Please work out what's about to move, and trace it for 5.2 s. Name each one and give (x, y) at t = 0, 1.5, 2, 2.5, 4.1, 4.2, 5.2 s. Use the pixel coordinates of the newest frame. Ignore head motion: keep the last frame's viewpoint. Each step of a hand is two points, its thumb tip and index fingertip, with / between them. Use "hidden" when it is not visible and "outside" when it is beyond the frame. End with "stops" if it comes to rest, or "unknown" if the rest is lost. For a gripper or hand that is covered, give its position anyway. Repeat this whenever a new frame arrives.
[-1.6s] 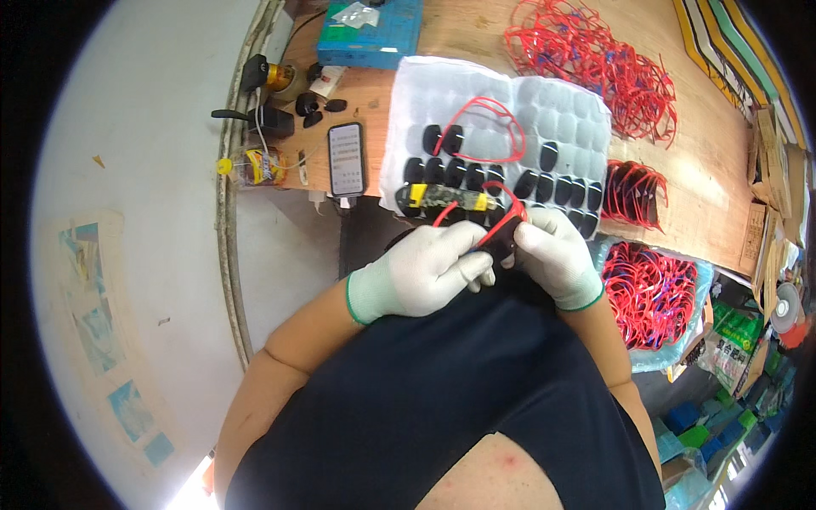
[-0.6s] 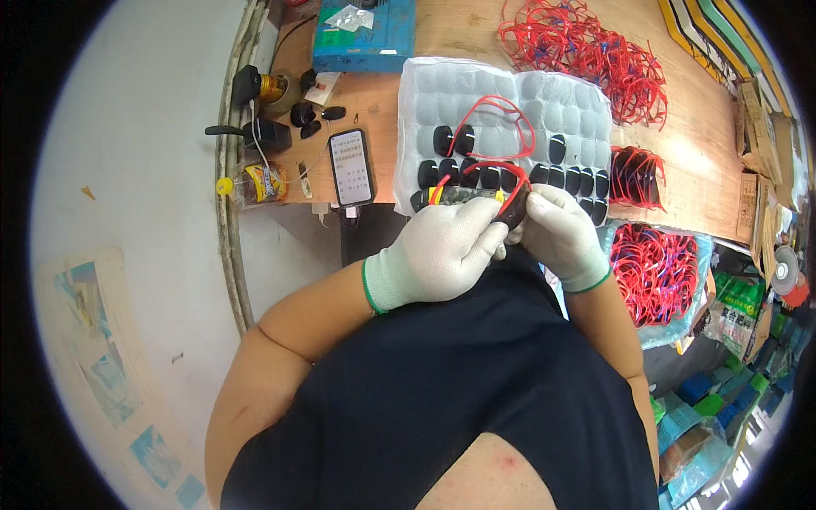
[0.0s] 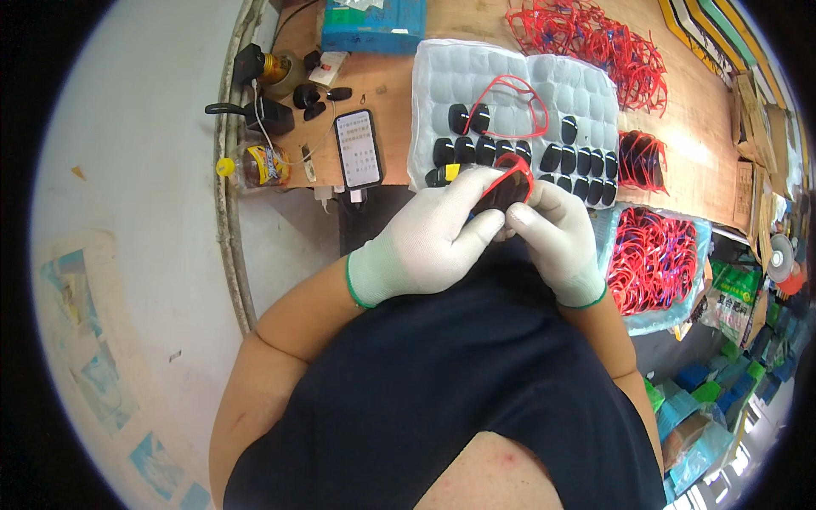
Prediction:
red sunglasses frame: (505, 184) (590, 157) (545, 175) (504, 185) (558, 185) (561, 182) (654, 168)
dark sunglass lens: (507, 193) (590, 190) hidden hidden hidden hidden hidden
dark sunglass lens: (459, 119) (440, 121) (530, 188) (501, 194) (554, 187) (557, 186) hidden
left hand: (496, 217)/(512, 183) (448, 115)/(424, 114) (523, 178)/(521, 170) (486, 177)/(502, 181) (550, 205)/(539, 212) (554, 205)/(543, 211) (523, 89)/(498, 79)
right hand: (512, 209)/(501, 208) (590, 212)/(594, 140) (537, 209)/(530, 184) (521, 221)/(508, 219) (558, 219)/(559, 200) (564, 219)/(564, 198) (647, 161)/(643, 161)

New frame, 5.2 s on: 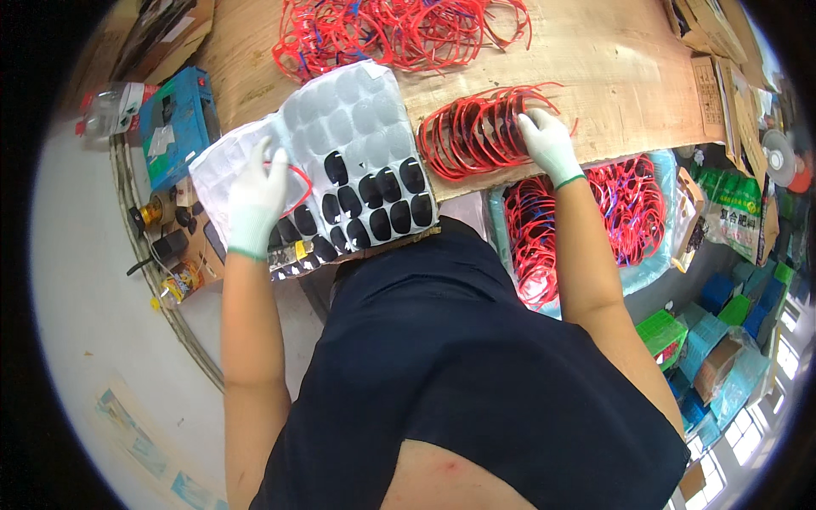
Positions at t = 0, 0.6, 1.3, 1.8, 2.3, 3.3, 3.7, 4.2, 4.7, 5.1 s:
red sunglasses frame: (286, 186) (265, 219) (247, 285) (256, 280) (260, 278) (236, 326) (243, 338) (270, 284) (317, 251) (259, 290)
dark sunglass lens: (335, 168) (335, 168) (306, 233) (265, 293) (258, 291) (234, 337) (243, 354) (277, 317) hidden hidden
dark sunglass lens: (256, 209) (256, 209) (256, 209) (256, 209) (256, 209) (256, 209) (256, 209) (260, 196) (266, 261) (255, 300)
left hand: (281, 152)/(271, 147) (278, 228)/(271, 213) (251, 307)/(247, 285) (263, 308)/(270, 295) (256, 308)/(272, 293) (245, 352)/(239, 321) (253, 359)/(240, 340) (264, 193)/(249, 191) (245, 249)/(257, 241) (230, 293)/(253, 291)
right hand: (520, 117)/(523, 115) (356, 168)/(369, 156) (317, 232)/(309, 218) (277, 290)/(274, 267) (269, 275)/(268, 276) (249, 337)/(256, 335) (255, 352)/(265, 350) (301, 329)/(288, 314) (335, 291)/(315, 265) (274, 323)/(273, 320)

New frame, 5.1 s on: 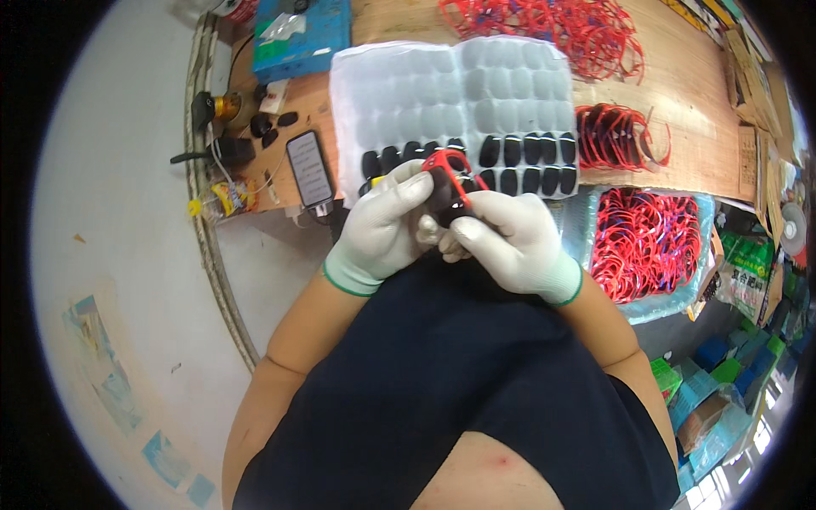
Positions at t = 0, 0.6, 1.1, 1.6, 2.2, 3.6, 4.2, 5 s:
red sunglasses frame: (454, 184) (443, 200) (446, 202) (525, 188) (624, 155) (636, 137) (632, 142) (644, 131)
dark sunglass lens: (442, 195) (429, 211) (441, 205) (519, 187) (592, 161) hidden hidden hidden
left hand: (420, 173)/(461, 177) (410, 192)/(428, 199) (434, 234)/(445, 214) (509, 211)/(504, 218) (588, 159)/(580, 164) (576, 188)/(579, 180) (575, 195)/(576, 187) (539, 214)/(540, 206)
right hand: (459, 229)/(450, 227) (441, 233)/(436, 224) (448, 241)/(451, 222) (523, 225)/(525, 204) (603, 186)/(615, 190) (621, 132)/(622, 137) (620, 130)/(617, 141) (620, 127)/(619, 119)

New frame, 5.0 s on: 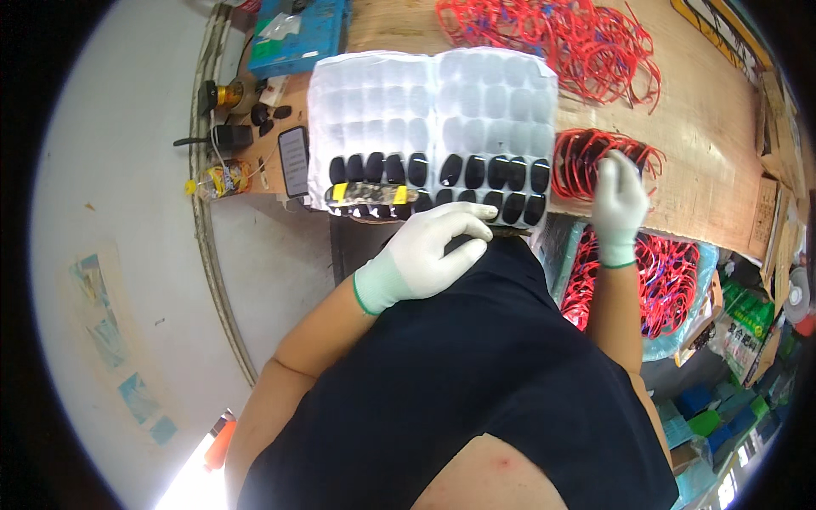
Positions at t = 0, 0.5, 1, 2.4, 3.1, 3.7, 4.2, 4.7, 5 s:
tangled bunch of red frames: (555, 43) (555, 43) (555, 43) (493, 27) (474, 30) outside (484, 1) (480, 25) (476, 20)
left hand: (477, 247)/(482, 239) (312, 264)/(316, 257) (393, 79)/(403, 57) (387, 82)/(387, 52) (410, 189)/(407, 167) (375, 139)/(377, 118) (399, 19)/(395, 26) (428, 15)/(404, 7) (434, 33)/(408, 15)
right hand: (607, 161)/(611, 152) (381, 209)/(383, 197) (546, 124)/(553, 111) outside outside outside (421, 28)/(407, 21) outside outside

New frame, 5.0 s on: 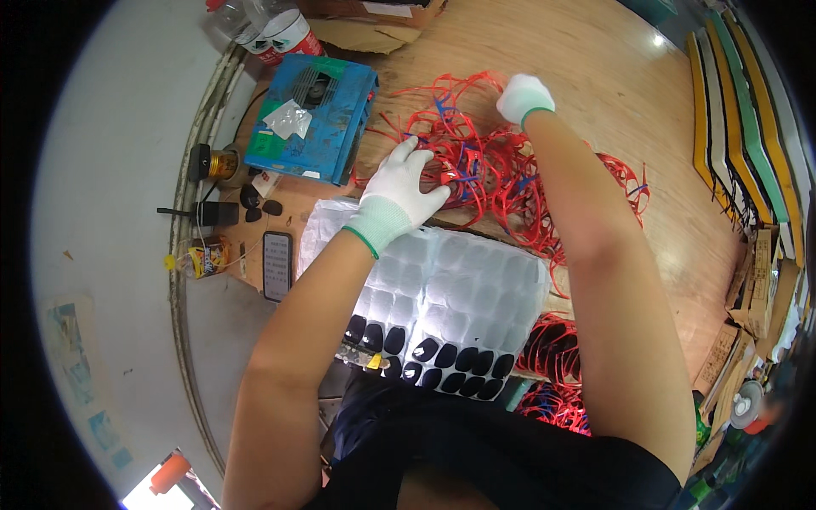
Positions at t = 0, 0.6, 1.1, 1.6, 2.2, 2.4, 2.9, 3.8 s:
red sunglasses frame: hidden hidden hidden (355, 339) (283, 391) (292, 396) (352, 412) (362, 421)
dark sunglass lens: (426, 349) (426, 349) (426, 349) (426, 349) (433, 347) (393, 379) (355, 448) (355, 446)
tangled bunch of red frames: (491, 163) (504, 175) (507, 186) stops
left hand: (445, 190)/(423, 152) (418, 169)/(421, 151) (431, 226)/(436, 212) (297, 308)/(311, 314) (274, 411)/(296, 400) (281, 428)/(316, 391) (347, 435)/(357, 412) (347, 437)/(366, 428)
right hand: (510, 98)/(511, 92) (536, 124)/(540, 115) (503, 149)/(522, 122) (545, 236)/(570, 210) (440, 339)/(456, 337) (403, 373)/(410, 374) (371, 432)/(379, 417) (386, 426)/(369, 422)

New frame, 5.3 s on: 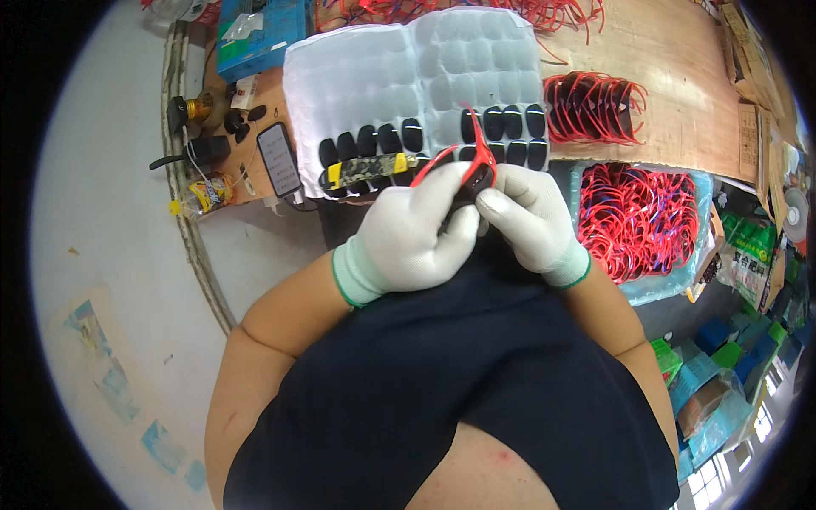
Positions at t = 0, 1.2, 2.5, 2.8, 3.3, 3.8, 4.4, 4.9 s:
red sunglasses frame: (469, 173) (509, 181) (349, 196) (364, 192) (419, 160) (434, 144) (362, 154) (331, 197)
dark sunglass lens: (476, 182) (578, 186) hidden hidden hidden hidden hidden hidden
dark sunglass lens: (412, 135) (406, 130) (352, 210) (368, 205) (427, 180) (439, 158) (364, 159) (331, 200)
left hand: (469, 211)/(478, 166) (426, 125)/(409, 119) (325, 197)/(344, 200) (344, 185)/(357, 202) (387, 153)/(432, 158) (414, 142)/(438, 154) (360, 181)/(369, 184) (315, 212)/(336, 215)
right hand: (479, 195)/(471, 210) (552, 202)/(554, 196) (373, 229)/(357, 229) (385, 223)/(375, 219) (460, 194)/(462, 203) (451, 184)/(439, 183) (374, 185)/(372, 191) (340, 232)/(341, 216)

